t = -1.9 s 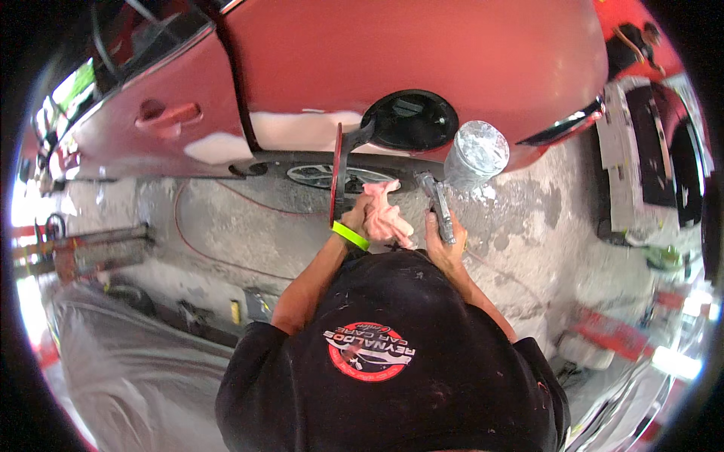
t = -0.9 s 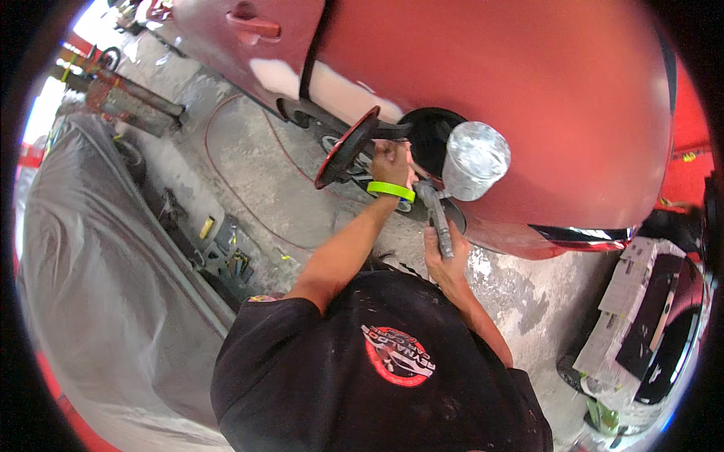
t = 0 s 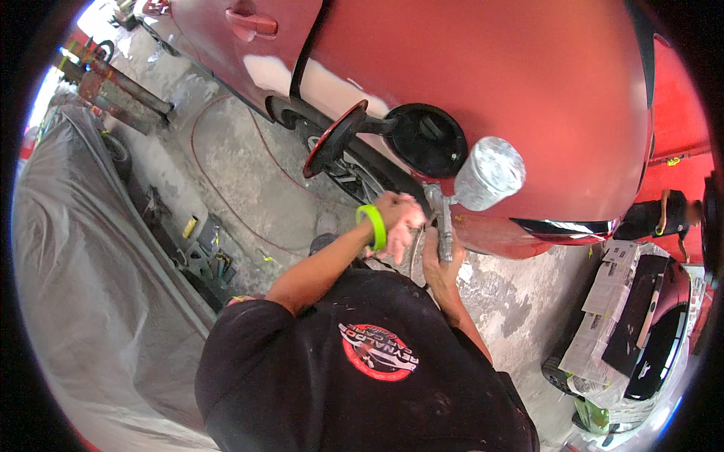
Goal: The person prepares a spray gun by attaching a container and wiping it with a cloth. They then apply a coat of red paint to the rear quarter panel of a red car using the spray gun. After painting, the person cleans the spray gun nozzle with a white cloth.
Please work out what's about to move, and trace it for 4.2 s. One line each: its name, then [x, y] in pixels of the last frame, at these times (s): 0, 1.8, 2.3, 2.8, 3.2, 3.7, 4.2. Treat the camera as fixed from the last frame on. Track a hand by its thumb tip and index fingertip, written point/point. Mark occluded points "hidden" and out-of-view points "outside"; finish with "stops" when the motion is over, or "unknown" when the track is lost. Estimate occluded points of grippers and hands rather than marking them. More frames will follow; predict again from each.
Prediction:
metal spray gun with paint cup: [458, 198] [493, 220] [496, 245] [508, 242] [484, 227] [492, 243] [502, 239]
pink cloth: [405, 229] [438, 221] [441, 160] [453, 158] [414, 167] [385, 151] [422, 177]
left hand: [408, 204]/[406, 196] [445, 221]/[444, 178] [447, 145]/[435, 128] [470, 180]/[463, 165] [422, 196]/[426, 187] [390, 178]/[393, 168] [441, 193]/[446, 183]
right hand: [430, 230]/[436, 221] [461, 245]/[452, 248] [462, 265]/[458, 257] [476, 260]/[471, 252] [455, 251]/[453, 240] [458, 265]/[459, 254] [467, 267]/[462, 262]

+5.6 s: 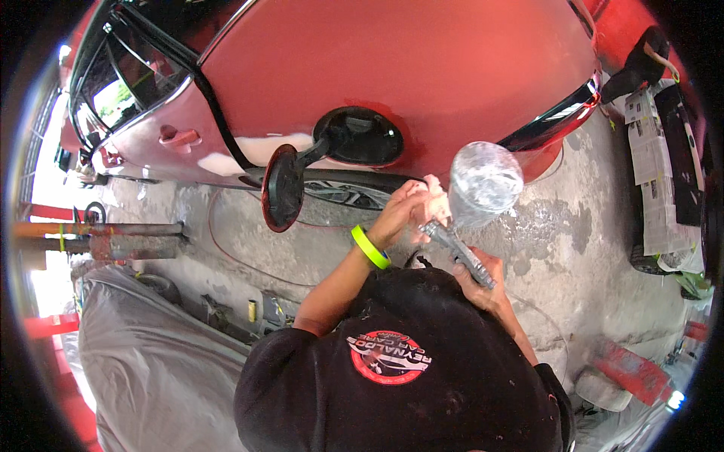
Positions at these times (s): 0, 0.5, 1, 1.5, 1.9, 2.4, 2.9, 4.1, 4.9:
metal spray gun with paint cup: [462, 220] [481, 206] [544, 133] [547, 144] [390, 187] [262, 253] [177, 236] [98, 206] [75, 206]
pink cloth: [433, 203] [418, 227] [466, 240] [419, 250] [386, 256] [298, 289] [102, 413] [149, 290] [149, 290]
red air hose: [217, 237] [217, 237] [479, 268] [442, 275] [212, 305] [212, 305] [124, 280] [91, 206] [86, 196]
left hand: [424, 192]/[428, 191] [422, 236]/[424, 230] [487, 252]/[487, 256] [482, 261]/[479, 262] [374, 259]/[370, 251] [270, 296]/[273, 290] [111, 381]/[101, 372] [147, 261]/[151, 265] [148, 244]/[151, 246]
right hand: [454, 267]/[457, 254] [466, 245]/[465, 245] [561, 181]/[501, 149] [550, 210]/[518, 168] [396, 255]/[392, 233] [291, 284]/[289, 271] [188, 252]/[199, 251] [100, 210]/[106, 209] [77, 207]/[81, 207]

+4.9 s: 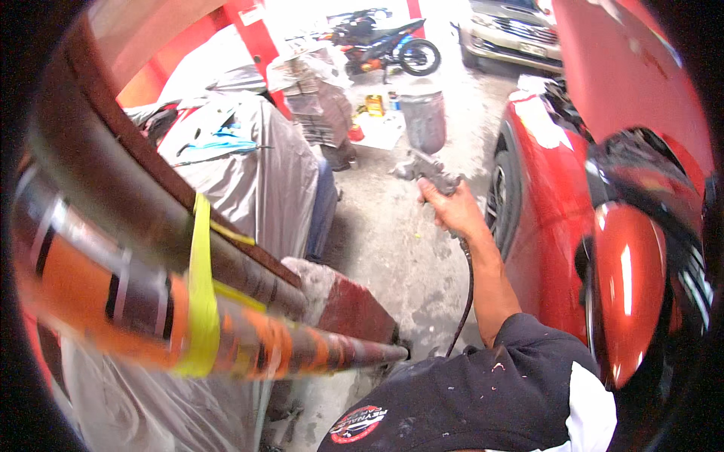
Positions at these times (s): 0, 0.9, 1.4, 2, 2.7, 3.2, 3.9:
metal spray gun with paint cup: [424, 158] [436, 46] [407, 14] [376, 19] [381, 31] [381, 90] [385, 119]
red air hose: [467, 299] [449, 110] [424, 73] [394, 54] [398, 63] [397, 108] hidden
left hand: [350, 393]/[349, 396] [382, 240]/[382, 250] [408, 134]/[402, 137] [401, 82]/[400, 86] [401, 93]/[399, 99] [394, 127]/[393, 131] [370, 122]/[368, 124]
right hand: [421, 184]/[424, 194] [439, 60]/[441, 69] [409, 27]/[407, 24] [375, 27]/[376, 29] [383, 37]/[384, 36] [389, 93]/[387, 93] [390, 121]/[394, 123]

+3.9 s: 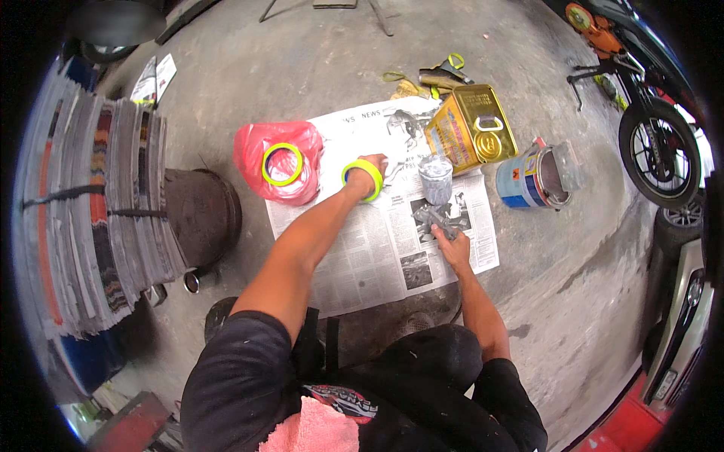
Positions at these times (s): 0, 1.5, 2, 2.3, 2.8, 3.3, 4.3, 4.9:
white cloth strip: [371, 147] [430, 165] [376, 178] [386, 253] [301, 312] [289, 247] [365, 187] [365, 187]
white cloth strip: [339, 145] [339, 145] [339, 145] [339, 145] [343, 164] [403, 159] [326, 165] [413, 277]
left hand: [388, 163]/[385, 153] [287, 205]/[286, 218] [278, 215]/[279, 203] [311, 291]/[322, 286] [221, 364]/[233, 354] [277, 223]/[299, 231] [203, 115]/[212, 119] [378, 267]/[399, 198]
right hand: [435, 227]/[443, 232] [581, 109]/[567, 105] [579, 130]/[572, 130] [440, 135]/[443, 128] [345, 186]/[346, 169] [401, 100]/[391, 106] [436, 178]/[426, 178] [375, 246]/[376, 226]

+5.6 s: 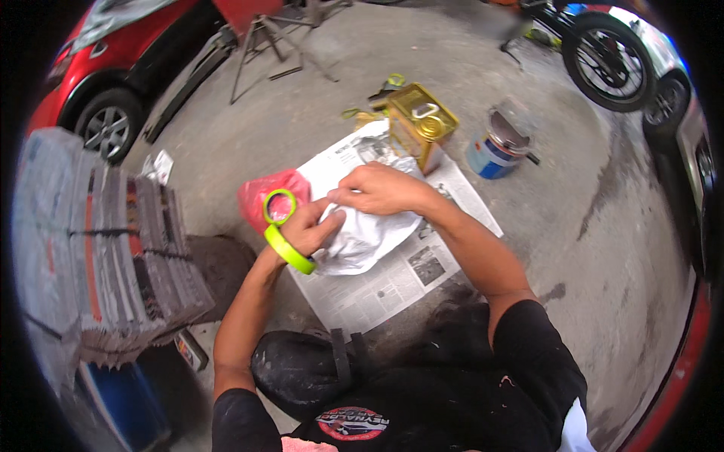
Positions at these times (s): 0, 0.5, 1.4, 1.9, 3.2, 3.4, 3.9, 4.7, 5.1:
white cloth strip: [364, 235] [365, 238] [369, 262] [374, 255] [373, 250] [382, 239] [385, 223] [383, 217] [457, 200]
left hand: [341, 215]/[345, 212] [342, 210]/[349, 213] [363, 257]/[361, 258] [360, 234]/[355, 245] [356, 240]/[351, 248] [349, 247]/[344, 246] [344, 232]/[333, 237] [350, 253]/[338, 251] [383, 236]/[364, 246]
right hand: [334, 196]/[348, 196] [355, 211]/[352, 195] [536, 446]/[505, 411] [621, 388]/[568, 366] [393, 261]/[392, 261] [397, 245]/[394, 249] [418, 220]/[416, 231] [455, 187]/[449, 196] [546, 211]/[531, 172]

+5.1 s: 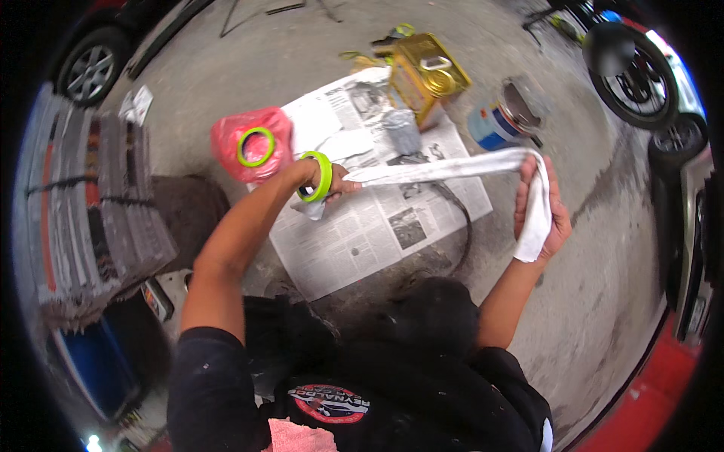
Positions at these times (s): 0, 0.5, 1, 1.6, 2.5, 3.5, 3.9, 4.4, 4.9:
white cloth strip: [464, 167] [526, 212] [568, 205] [480, 248] [475, 233] [475, 232] [464, 212] [452, 236] [451, 273]
red air hose: [467, 226] [467, 226] [473, 233] [456, 245] [454, 255] [455, 259] [460, 254] [462, 242] [458, 253]
left hand: [365, 191]/[343, 199] [407, 218]/[405, 202] [446, 188]/[424, 194] [436, 207]/[417, 202] [425, 223]/[419, 222] [442, 220]/[431, 215] [444, 212]/[436, 223] [448, 212]/[436, 219] [442, 221]/[426, 219]
right hand: [553, 202]/[544, 156] [597, 217]/[606, 209] [580, 195]/[584, 185] [446, 227]/[438, 222] [456, 219]/[454, 213] [453, 215]/[451, 203] [471, 217]/[473, 210] [421, 259]/[429, 240] [455, 219]/[456, 217]

